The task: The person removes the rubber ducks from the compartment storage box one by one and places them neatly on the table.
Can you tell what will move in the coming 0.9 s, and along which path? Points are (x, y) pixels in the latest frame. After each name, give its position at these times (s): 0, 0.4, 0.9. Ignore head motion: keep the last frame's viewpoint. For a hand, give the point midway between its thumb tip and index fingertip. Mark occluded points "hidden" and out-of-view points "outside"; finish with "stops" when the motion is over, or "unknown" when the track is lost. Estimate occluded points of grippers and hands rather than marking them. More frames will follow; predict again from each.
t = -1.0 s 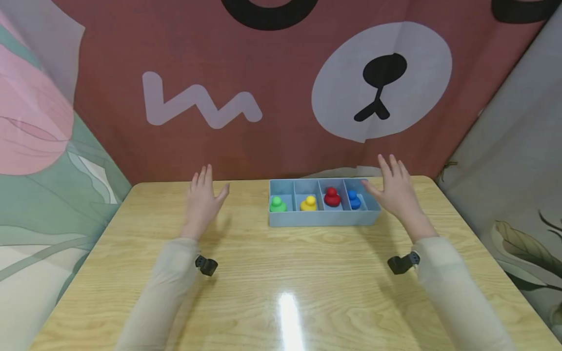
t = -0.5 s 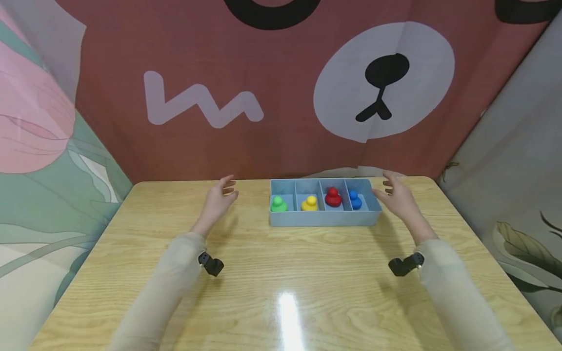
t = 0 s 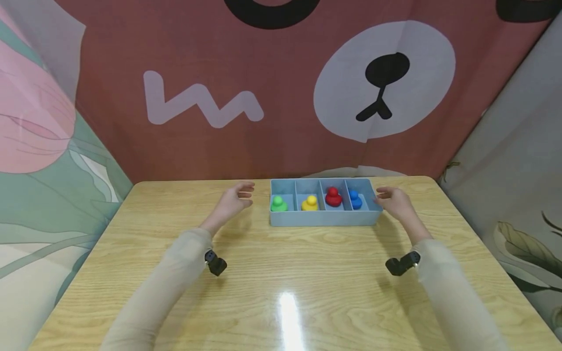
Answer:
left hand: (256, 192) (266, 193) (272, 194)

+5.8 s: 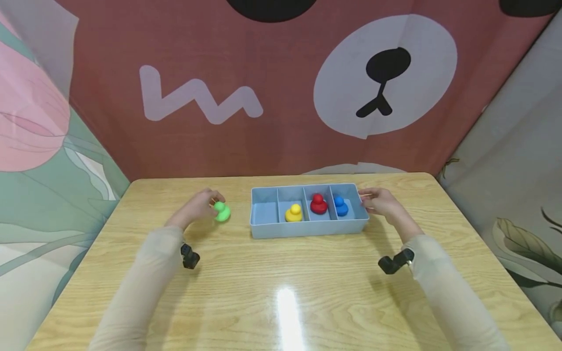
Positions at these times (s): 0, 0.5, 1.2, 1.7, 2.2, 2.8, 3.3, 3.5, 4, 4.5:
left hand: (222, 208) (224, 210) (226, 208) (231, 194) (255, 184) (282, 191) (294, 199) (297, 202) (299, 205) (300, 210)

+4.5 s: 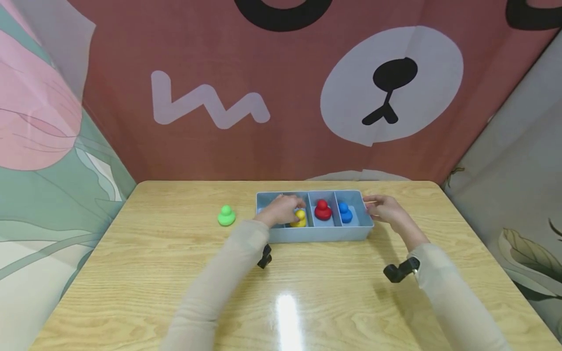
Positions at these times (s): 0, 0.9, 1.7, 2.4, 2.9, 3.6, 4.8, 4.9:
yellow rubber duck: (299, 219) (303, 213) (275, 199) (244, 199) (225, 204) (208, 210) (206, 216) (206, 216)
left hand: (305, 215) (307, 210) (278, 195) (246, 196) (226, 200) (209, 205) (207, 210) (207, 209)

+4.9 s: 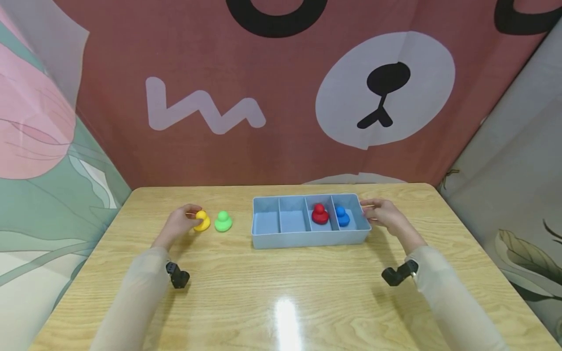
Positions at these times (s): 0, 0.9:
left hand: (203, 215) (240, 192)

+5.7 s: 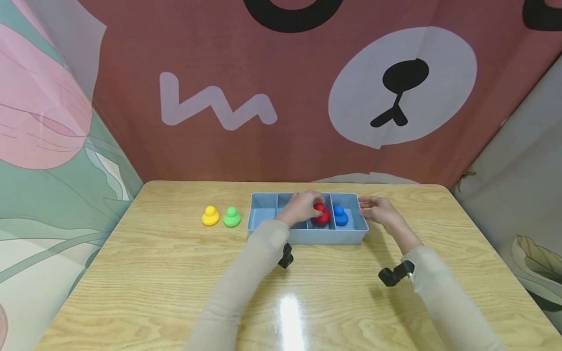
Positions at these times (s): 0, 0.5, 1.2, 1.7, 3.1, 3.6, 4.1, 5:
red rubber duck: (321, 214) (322, 206) (300, 196) (275, 195) (208, 204) (194, 208) (194, 212) (195, 217)
left hand: (326, 210) (326, 203) (303, 193) (278, 190) (209, 201) (196, 204) (196, 208) (196, 213)

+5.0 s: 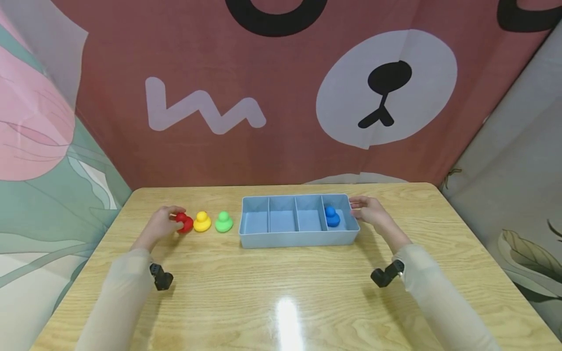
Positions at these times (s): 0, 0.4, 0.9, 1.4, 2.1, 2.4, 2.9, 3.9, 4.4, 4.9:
left hand: (186, 219) (186, 219) (186, 217) (187, 201) (245, 191) (273, 195) (302, 195) (334, 203) (337, 205) (338, 208)

